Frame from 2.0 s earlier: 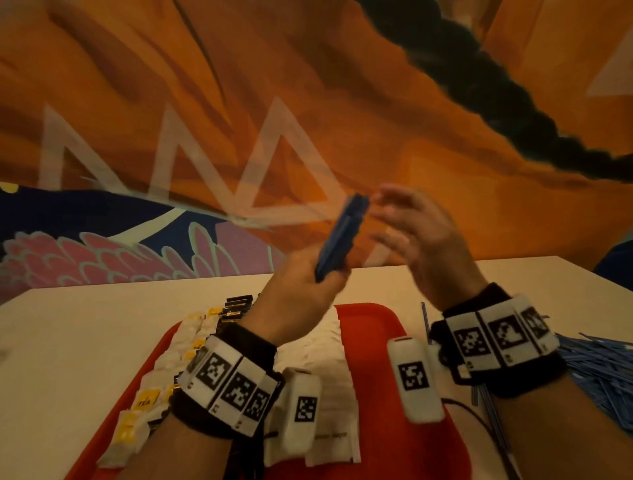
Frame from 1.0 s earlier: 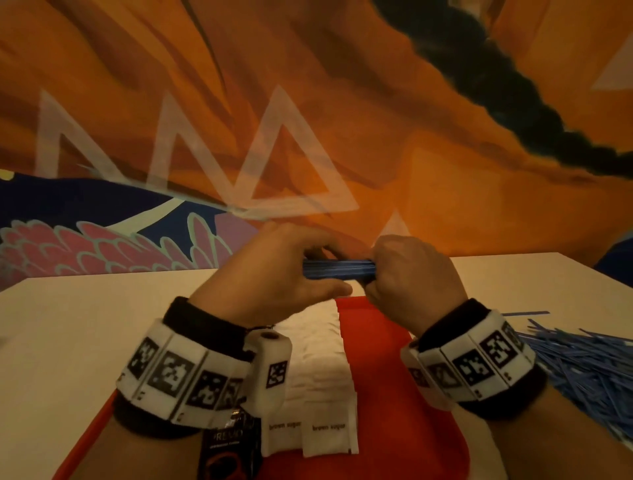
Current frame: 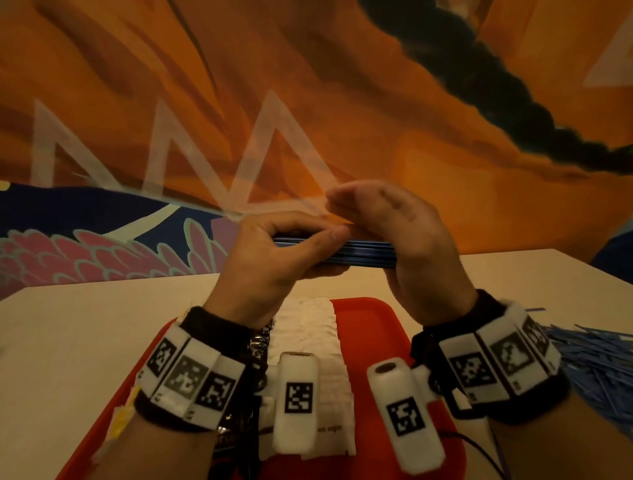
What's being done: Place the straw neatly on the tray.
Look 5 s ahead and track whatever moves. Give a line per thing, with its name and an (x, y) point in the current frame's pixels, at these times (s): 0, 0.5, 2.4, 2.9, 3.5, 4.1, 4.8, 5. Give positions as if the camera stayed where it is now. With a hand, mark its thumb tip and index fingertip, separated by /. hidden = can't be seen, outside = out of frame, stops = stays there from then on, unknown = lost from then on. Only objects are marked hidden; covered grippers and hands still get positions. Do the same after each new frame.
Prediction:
bundle of blue straws: (338, 252) (327, 250) hidden hidden (379, 337) (386, 345) (380, 325) (380, 325)
left hand: (339, 237)/(344, 233) (297, 202)/(290, 235) unknown
right hand: (363, 191)/(336, 192) (322, 272)/(320, 249) (417, 260)/(418, 255) (421, 260)/(419, 257) (418, 263)/(416, 256) (422, 261)/(419, 255) (568, 361)/(578, 347) (577, 380)/(586, 371)

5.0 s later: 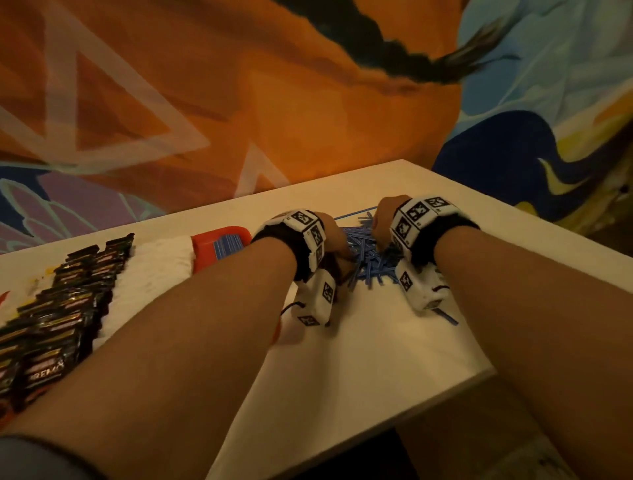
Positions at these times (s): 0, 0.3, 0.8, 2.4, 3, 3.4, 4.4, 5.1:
bundle of blue straws: hidden hidden hidden (340, 245) (287, 205) (300, 209) (255, 173) (227, 146)
left hand: (348, 255)/(326, 252) (366, 244)/(333, 245) (385, 254)/(343, 246) (317, 247)/(307, 246) (291, 224)/(295, 223) (296, 229)/(307, 231) (267, 163)/(271, 186) (238, 127)/(250, 150)
right hand: (380, 253)/(387, 245) (383, 250)/(391, 240) (385, 251)/(388, 244) (386, 240)/(387, 240) (344, 239)/(346, 241) (322, 201)/(323, 182) (270, 194)/(274, 201) (244, 232)/(236, 231)

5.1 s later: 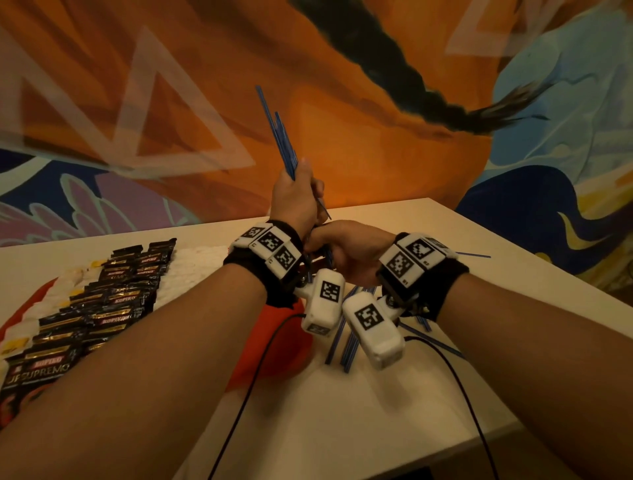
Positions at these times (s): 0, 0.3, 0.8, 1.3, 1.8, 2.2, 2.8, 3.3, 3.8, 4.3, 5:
bundle of blue straws: (294, 173) (291, 173) (292, 178) (276, 165) (246, 172) (231, 197) (193, 206) (65, 112) (146, 167) (201, 202) (208, 204)
left hand: (303, 157)/(310, 179) (300, 161)/(307, 180) (293, 157)/(299, 175) (290, 159)/(289, 172) (262, 174)/(263, 190) (242, 214)/(230, 225) (207, 219)/(196, 221) (87, 68)/(87, 120) (178, 153)/(169, 193) (203, 206)/(199, 211) (208, 212)/(214, 190)
right hand: (300, 253)/(288, 250) (308, 249)/(302, 244) (300, 240)/(308, 241) (295, 265)/(283, 264) (274, 216)/(269, 201) (240, 128)/(227, 163) (184, 146)/(174, 181) (183, 149)/(163, 191) (198, 163)/(171, 203) (160, 182)/(176, 185) (222, 204)/(243, 218)

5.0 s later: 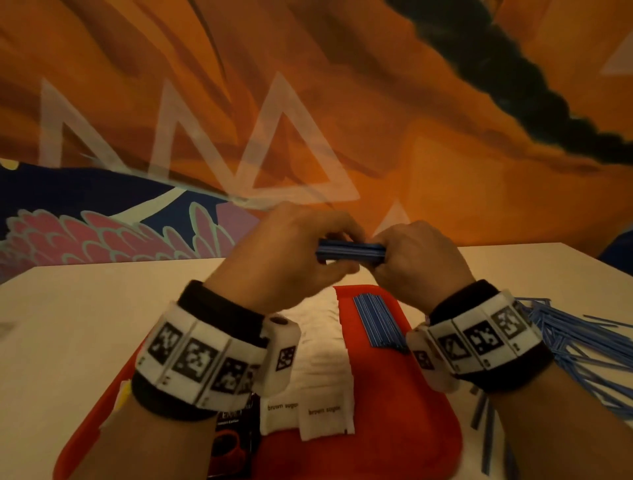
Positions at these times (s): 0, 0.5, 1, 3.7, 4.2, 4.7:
bundle of blue straws: (350, 251) (350, 224) (349, 221) hidden hidden (415, 404)
left hand: (359, 264)/(365, 239) (346, 221)/(351, 212) (358, 218)/(356, 208) unknown
right hand: (358, 250)/(380, 267) (345, 252)/(356, 226) (339, 239)/(335, 192) (436, 380)/(428, 368) unknown

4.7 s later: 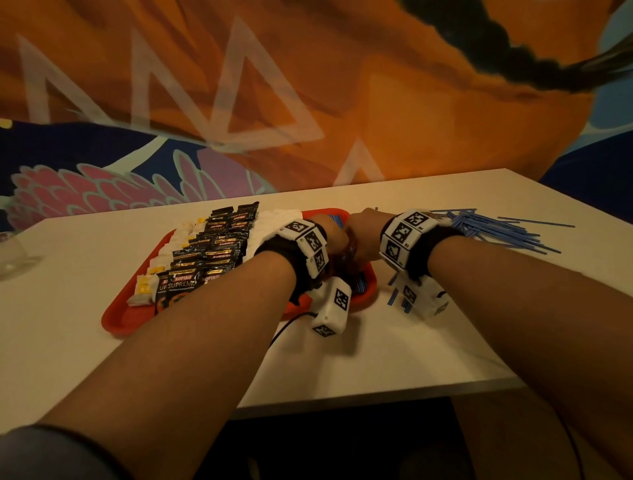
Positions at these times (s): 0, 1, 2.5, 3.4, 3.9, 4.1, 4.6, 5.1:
bundle of blue straws: (354, 279) (353, 275) hidden hidden hidden hidden hidden (344, 269)
bundle of blue straws: hidden hidden hidden (461, 251) (426, 208) (418, 204) (402, 185) (342, 135)
left hand: (337, 245)/(330, 242) (353, 246)/(342, 239) (459, 241)/(448, 233) (446, 234)/(445, 227) (427, 225)/(417, 230) (423, 218)/(430, 221) (403, 193)/(414, 188) (345, 134)/(351, 131)
right hand: (350, 266)/(351, 254) (371, 253)/(367, 241) (498, 248)/(485, 235) (503, 254)/(502, 247) (505, 251)/(504, 247) (505, 251)/(502, 247) (488, 243)/(484, 237) (350, 191)/(353, 209)

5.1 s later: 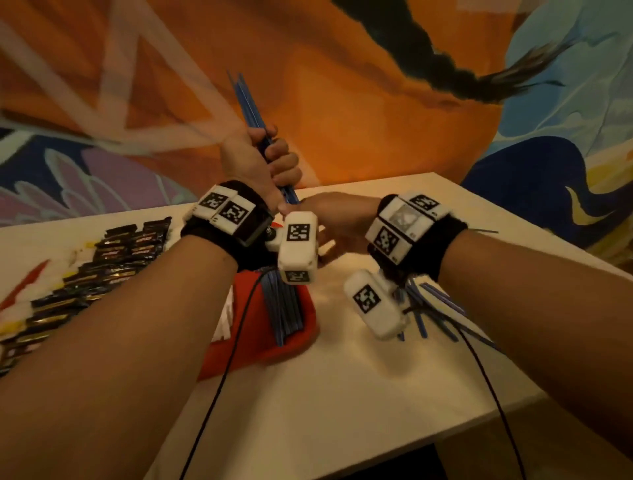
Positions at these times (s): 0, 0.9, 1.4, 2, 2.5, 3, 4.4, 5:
bundle of blue straws: (264, 142) (128, 145) (57, 135) (184, 166) (188, 172) (117, 148) (201, 180) (199, 196)
left hand: (268, 140)/(274, 138) (128, 127)/(123, 118) (79, 142)/(74, 139) (193, 158)/(214, 200) (189, 162)/(202, 189) (109, 124)/(135, 144) (209, 191)/(189, 205) (199, 201)/(186, 180)
right hand: (277, 211)/(283, 231) (202, 219)/(217, 243) (223, 227)/(234, 252) (204, 212)/(216, 220) (203, 218)/(211, 206) (166, 186)/(188, 174) (189, 145)/(199, 166) (205, 189)/(214, 199)

